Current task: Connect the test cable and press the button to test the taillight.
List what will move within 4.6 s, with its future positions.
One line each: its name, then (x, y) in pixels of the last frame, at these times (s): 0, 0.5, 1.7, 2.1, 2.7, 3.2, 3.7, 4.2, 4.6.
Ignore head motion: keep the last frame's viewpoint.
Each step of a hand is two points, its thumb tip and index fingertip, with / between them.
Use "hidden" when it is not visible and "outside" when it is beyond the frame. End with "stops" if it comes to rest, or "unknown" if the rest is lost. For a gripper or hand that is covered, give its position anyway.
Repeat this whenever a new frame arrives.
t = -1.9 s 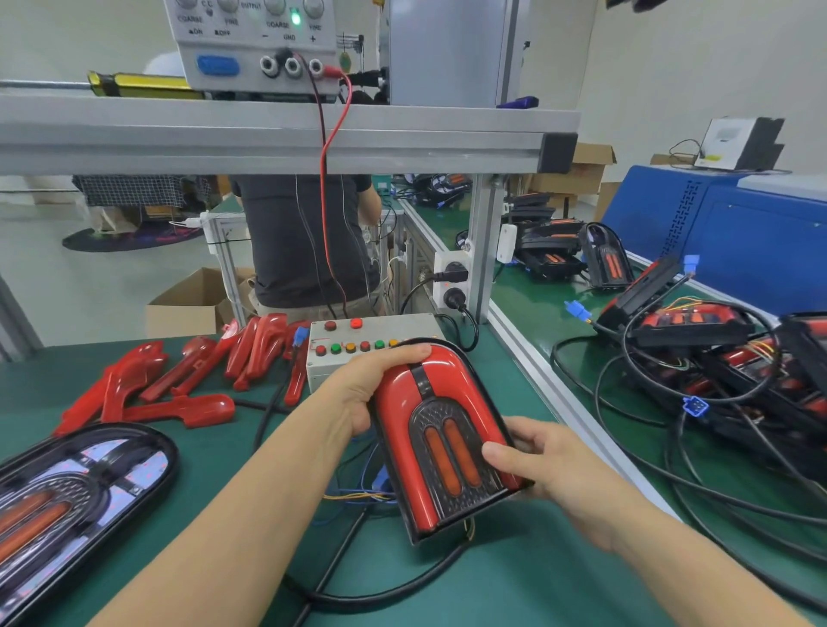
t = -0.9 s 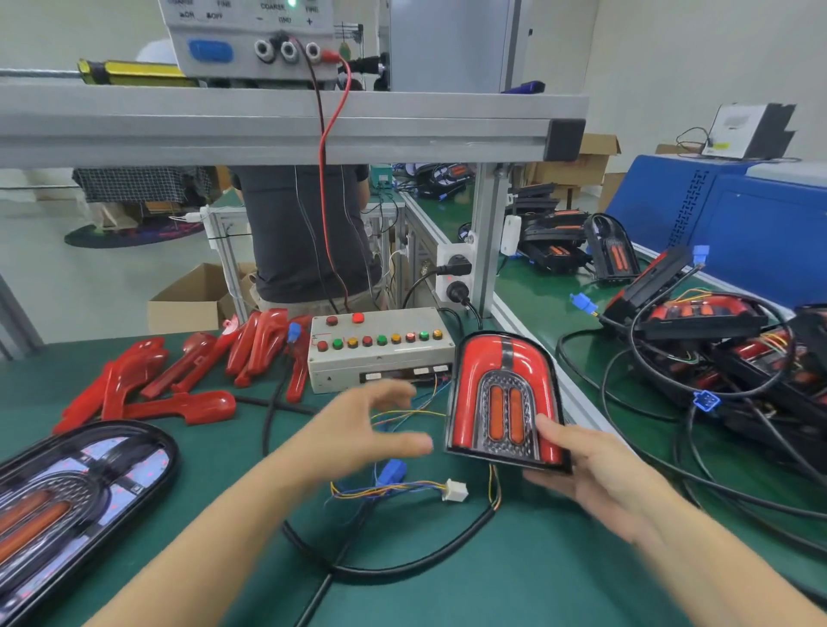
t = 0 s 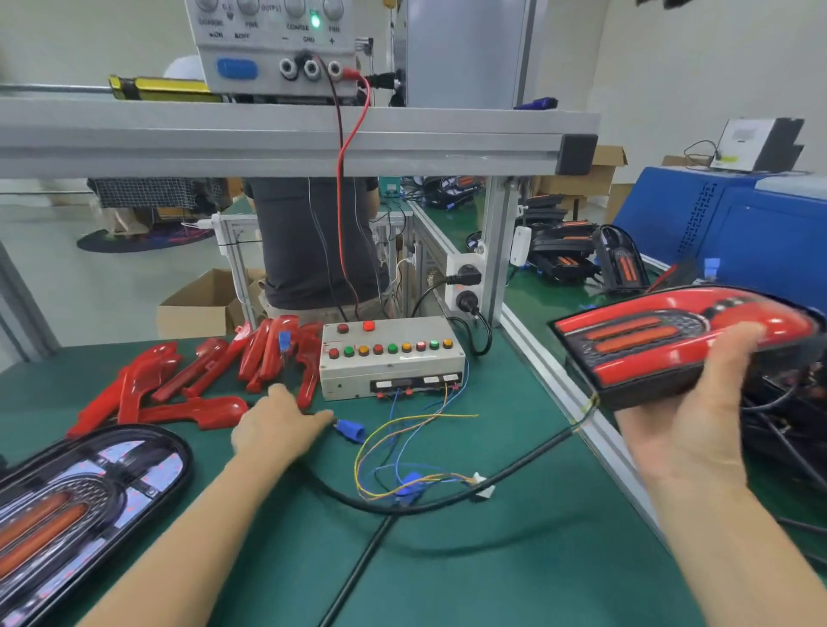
red and black taillight with cable: (678, 346) (573, 403) (534, 412) stops
white test connector with colored wires: (482, 486) (482, 486) (482, 486) (482, 486) (428, 477) (439, 472) (449, 467) (389, 379) (405, 405)
left hand: (328, 412)/(282, 410) (294, 362)/(296, 350) (345, 363)/(364, 350) (411, 456)/(436, 419) (335, 432)/(387, 415) (396, 428)/(390, 440) (397, 446)/(409, 427) (367, 409)/(372, 399) (394, 405)/(402, 403)
right hand: (767, 339)/(658, 287) (596, 363)/(561, 374) (604, 342)/(612, 320) (673, 304)/(686, 285) (475, 424)/(452, 385) (422, 505)/(440, 478) (431, 444)/(450, 459) (440, 434)/(459, 434) (432, 411)/(430, 413)

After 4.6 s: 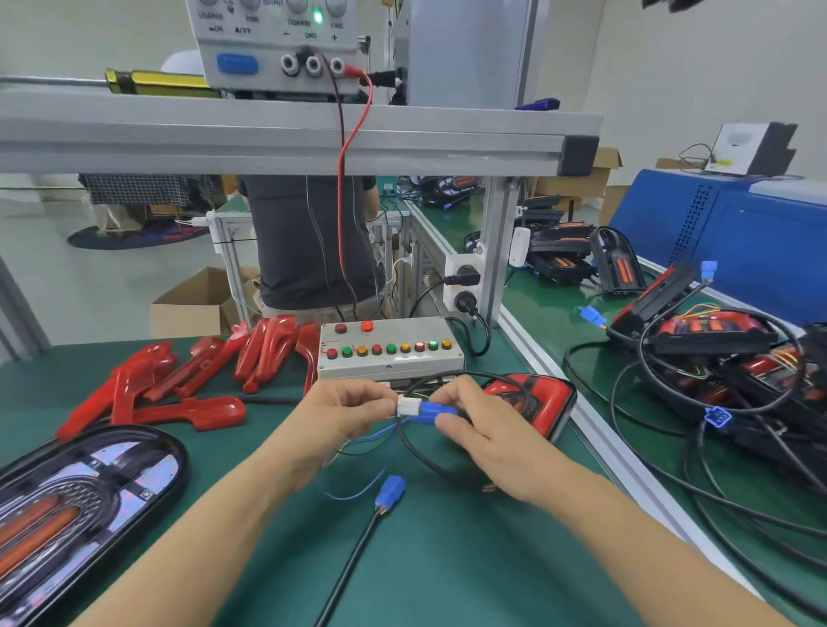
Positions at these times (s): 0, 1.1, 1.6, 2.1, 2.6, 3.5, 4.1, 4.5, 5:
red and black taillight with cable: (530, 406) (506, 416) (585, 407) (663, 366) (509, 421) (514, 414) (519, 413) stops
white test connector with colored wires: (408, 407) (388, 415) (383, 459) (376, 449) (405, 459) stops
left hand: (394, 406)/(402, 405) (382, 416)/(388, 417) (376, 450)/(394, 454) (367, 428)/(386, 434) (403, 443)/(416, 449) (313, 381)/(331, 335) (310, 375)/(330, 341) (411, 379)/(424, 325) (436, 390)/(424, 339)
right hand: (433, 413)/(431, 415) (533, 372)/(577, 347) (594, 404)/(594, 407) (685, 369)/(679, 363) (528, 411)/(509, 414) (550, 409)/(514, 401) (552, 413)/(522, 398) stops

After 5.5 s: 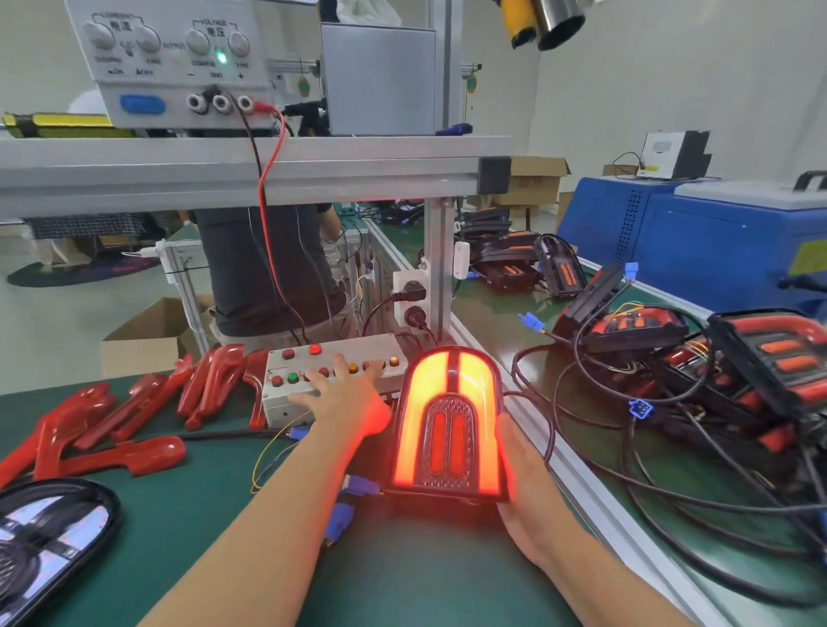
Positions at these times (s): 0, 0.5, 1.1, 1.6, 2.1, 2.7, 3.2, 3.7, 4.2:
red and black taillight with cable: (448, 425) (452, 421) (454, 421) (459, 417) (458, 413) (454, 436) (432, 443) (454, 434) (454, 434)
white test connector with colored wires: (346, 483) (346, 483) (346, 483) (346, 483) (346, 483) (362, 498) (347, 464) (347, 475) (305, 468)
left hand: (364, 410)/(378, 358) (356, 406)/(377, 358) (368, 399)/(377, 347) (366, 394)/(384, 351) (360, 396)/(383, 352) (370, 513)/(384, 486) (349, 473)/(361, 460) (349, 480)/(357, 477) (315, 459)/(331, 447)
right hand: (495, 415)/(465, 405) (501, 408)/(465, 404) (503, 402)/(465, 404) (510, 399)/(468, 404) (510, 394)/(469, 401) (491, 402)/(463, 422) (430, 413)/(439, 381) (350, 516)/(370, 491) (359, 495)/(374, 473)

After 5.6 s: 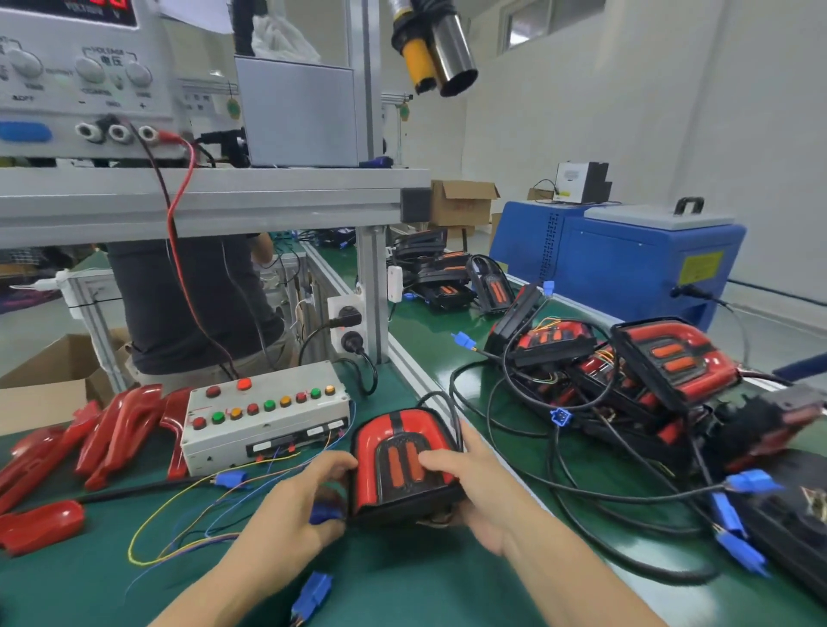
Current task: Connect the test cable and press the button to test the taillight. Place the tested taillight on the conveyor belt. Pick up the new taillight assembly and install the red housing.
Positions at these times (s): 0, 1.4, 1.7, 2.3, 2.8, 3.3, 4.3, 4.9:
red and black taillight with cable: (403, 463) (707, 365) (721, 382) (744, 379) hidden hidden hidden hidden
left hand: (340, 526)/(364, 465) (352, 553)/(370, 501) (353, 556)/(372, 505) (352, 550)/(370, 504) (243, 488)/(279, 457) outside (8, 476)/(8, 477) (153, 347)/(163, 339)
right hand: (415, 467)/(419, 423) (715, 353)/(743, 339) (637, 377)/(650, 345) (662, 361)/(689, 336) (340, 622)/(335, 549) (308, 554)/(304, 513) (307, 552)/(307, 515) (198, 519)/(211, 476)

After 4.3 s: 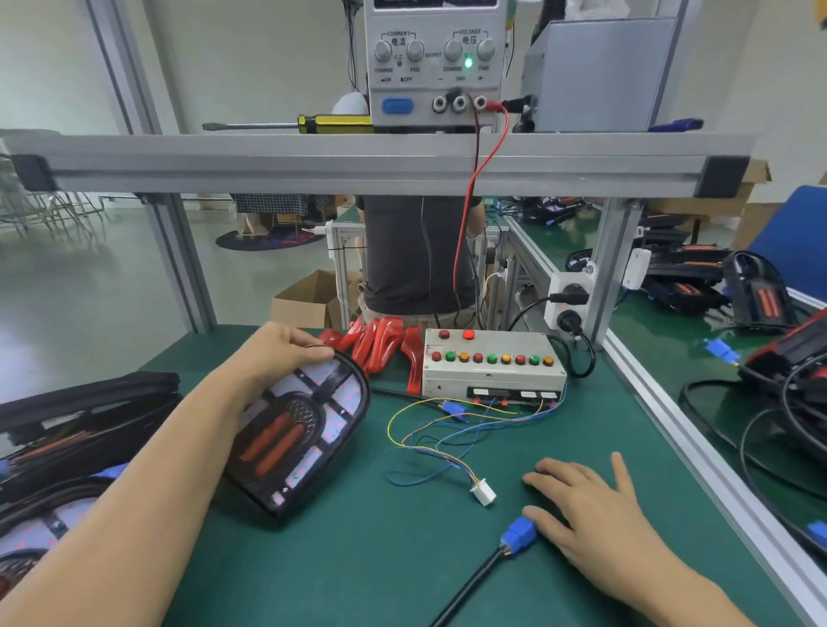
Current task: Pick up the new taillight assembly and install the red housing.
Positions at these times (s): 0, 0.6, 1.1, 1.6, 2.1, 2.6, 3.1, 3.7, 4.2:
black taillight assembly with exposed LED board: (295, 430) (475, 368) (552, 354) (605, 337) (644, 374) (624, 438) (614, 454) (619, 466) (588, 454)
left hand: (334, 353)/(335, 354) (446, 284)/(455, 278) (445, 615)/(426, 575) (461, 590)/(407, 587) (376, 344)/(373, 346) (346, 388)/(359, 381) (298, 535)/(318, 536) (287, 468)/(290, 467) (311, 379)/(336, 366)
right hand: (522, 496)/(517, 465) (467, 428)/(467, 398) (561, 389)/(543, 373) (609, 370)/(585, 355) (655, 398)/(620, 392) (640, 446)/(618, 444) (630, 458)/(612, 461) (639, 474)/(620, 475) (607, 461)/(589, 462)

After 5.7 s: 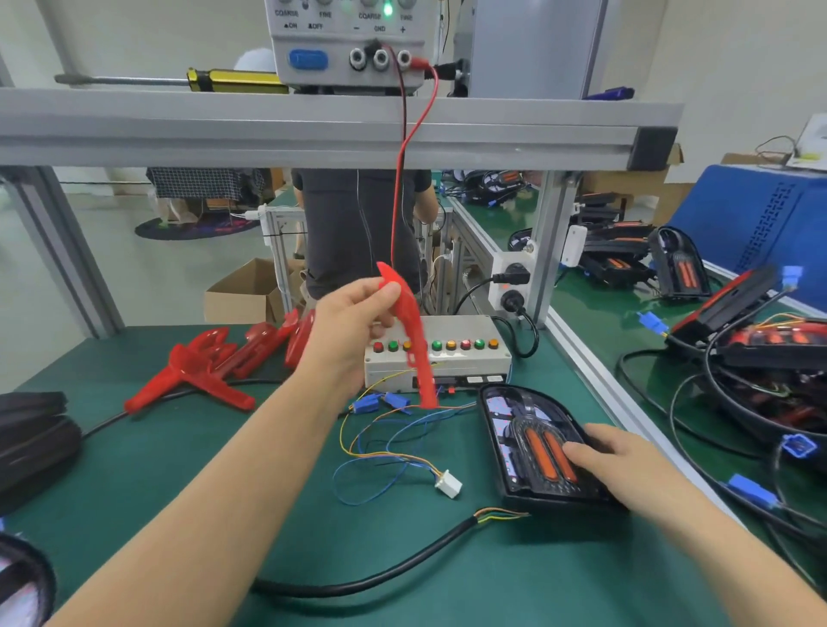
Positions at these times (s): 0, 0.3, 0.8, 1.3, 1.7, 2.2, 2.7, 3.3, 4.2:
black taillight assembly with exposed LED board: (543, 449) (537, 451) (547, 450) (533, 457) (527, 456) (525, 461) (547, 457) (549, 459) (562, 492)
curved red plastic housing: (412, 330) (526, 357) (598, 410) (573, 404) (571, 414) (566, 420) (573, 426) (572, 428) hidden
curved red plastic housing: (325, 337) (325, 337) (325, 337) (325, 337) (325, 337) (325, 337) (326, 331) (327, 324) (527, 348)
left hand: (398, 292)/(406, 292) (486, 313)/(496, 315) (487, 407)/(495, 403) (519, 362)/(517, 377) (516, 361)/(508, 372) (526, 371)/(517, 375) (349, 320)/(352, 318) (322, 350)/(312, 347) (564, 459)/(558, 414)
right hand: (563, 445)/(560, 440) (521, 406)/(513, 386) (592, 436)/(586, 438) (569, 439)/(552, 413) (561, 458)/(556, 432) (559, 476)/(545, 463) (575, 469)/(562, 488) (574, 468)/(565, 491) (518, 401)/(508, 372)

